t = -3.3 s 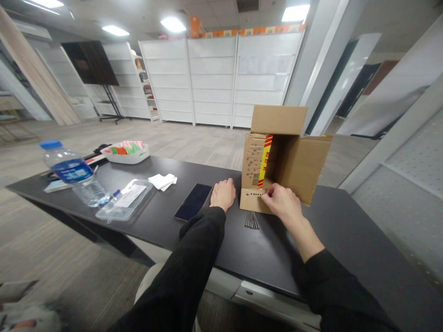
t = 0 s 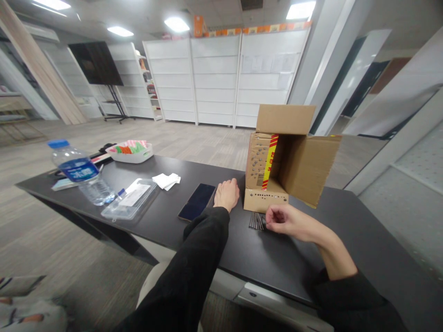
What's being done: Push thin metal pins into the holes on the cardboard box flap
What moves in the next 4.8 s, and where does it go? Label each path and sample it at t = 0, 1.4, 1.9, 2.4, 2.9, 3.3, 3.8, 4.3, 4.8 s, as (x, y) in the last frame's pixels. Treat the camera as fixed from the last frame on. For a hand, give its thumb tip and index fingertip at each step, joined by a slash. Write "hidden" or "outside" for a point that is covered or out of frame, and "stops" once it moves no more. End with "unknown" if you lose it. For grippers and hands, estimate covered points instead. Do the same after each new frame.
right hand: (268, 227)/(269, 227) (271, 233)/(267, 231) (270, 230)/(267, 227) (279, 200)/(279, 199) (278, 198)/(277, 198) (277, 199)/(275, 199) (275, 198)/(275, 198) stops

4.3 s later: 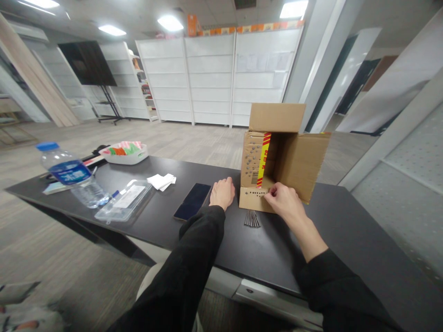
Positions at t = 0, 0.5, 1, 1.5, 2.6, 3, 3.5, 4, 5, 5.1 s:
thin metal pin: (264, 195) (264, 194) (264, 194) (266, 191) (284, 167) (294, 169) (278, 188) (267, 215) (260, 221) (260, 221)
right hand: (269, 194)/(269, 195) (269, 194)/(270, 195) (269, 195)/(270, 195) (270, 191)/(271, 191) (287, 180)/(287, 179) (292, 183)/(293, 184) (281, 203)/(280, 206) (270, 223)/(267, 225) (266, 227)/(263, 228) (266, 227)/(263, 228)

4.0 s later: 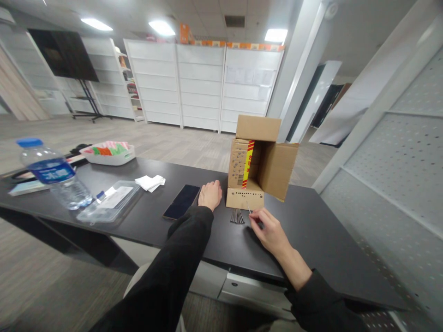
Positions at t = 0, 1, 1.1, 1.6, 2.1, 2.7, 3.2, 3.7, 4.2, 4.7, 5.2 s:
left hand: (220, 187)/(219, 188) (219, 191)/(218, 192) (218, 191)/(217, 193) (218, 194)/(217, 195) (217, 196)/(216, 197) (216, 194)/(215, 195) (215, 193)/(215, 195) (218, 194)/(217, 196) stops
right hand: (253, 219)/(250, 221) (249, 223)/(246, 224) (249, 223)/(246, 224) (249, 223)/(246, 225) (248, 223)/(245, 225) (248, 221)/(246, 222) (246, 220)/(245, 220) (244, 220)/(244, 217) (241, 222)/(239, 216) (236, 223)/(235, 213) (232, 224)/(230, 213)

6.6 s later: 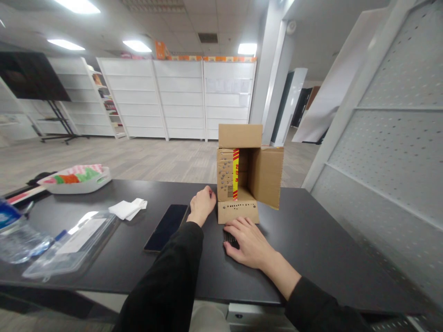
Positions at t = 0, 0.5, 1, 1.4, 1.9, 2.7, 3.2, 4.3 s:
left hand: (213, 193)/(212, 195) (213, 197)/(212, 194) (216, 199)/(214, 196) stops

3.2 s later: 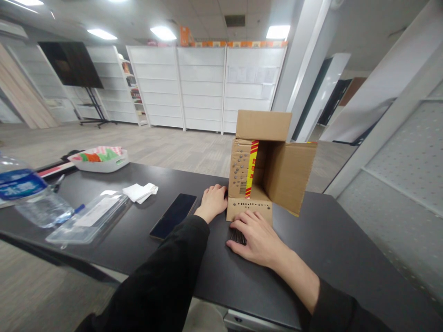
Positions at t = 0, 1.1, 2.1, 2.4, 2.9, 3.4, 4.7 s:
thin metal pin: hidden (231, 235) (232, 225) (237, 214) (241, 204) stops
right hand: (228, 243)/(231, 231) (233, 244)/(231, 234) (234, 225)/(234, 228) (238, 217)/(236, 220) (246, 206)/(243, 206) (247, 206)/(243, 205) (242, 206)/(239, 205)

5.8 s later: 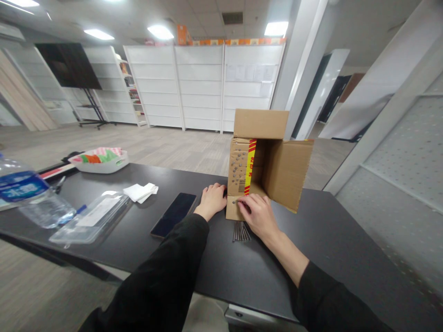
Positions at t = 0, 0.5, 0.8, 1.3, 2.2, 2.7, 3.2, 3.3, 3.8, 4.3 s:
thin metal pin: hidden hidden hidden hidden (233, 232) (232, 229) (232, 223) (232, 221) (235, 213) (243, 200)
right hand: (240, 203)/(238, 203) (240, 205)/(238, 207) (240, 207)/(239, 208) (232, 234)/(235, 225) (231, 244)/(233, 226) (230, 237)/(233, 229) (233, 224)/(235, 230) (233, 222)/(234, 228) (235, 214)/(234, 221) (246, 201)/(241, 203)

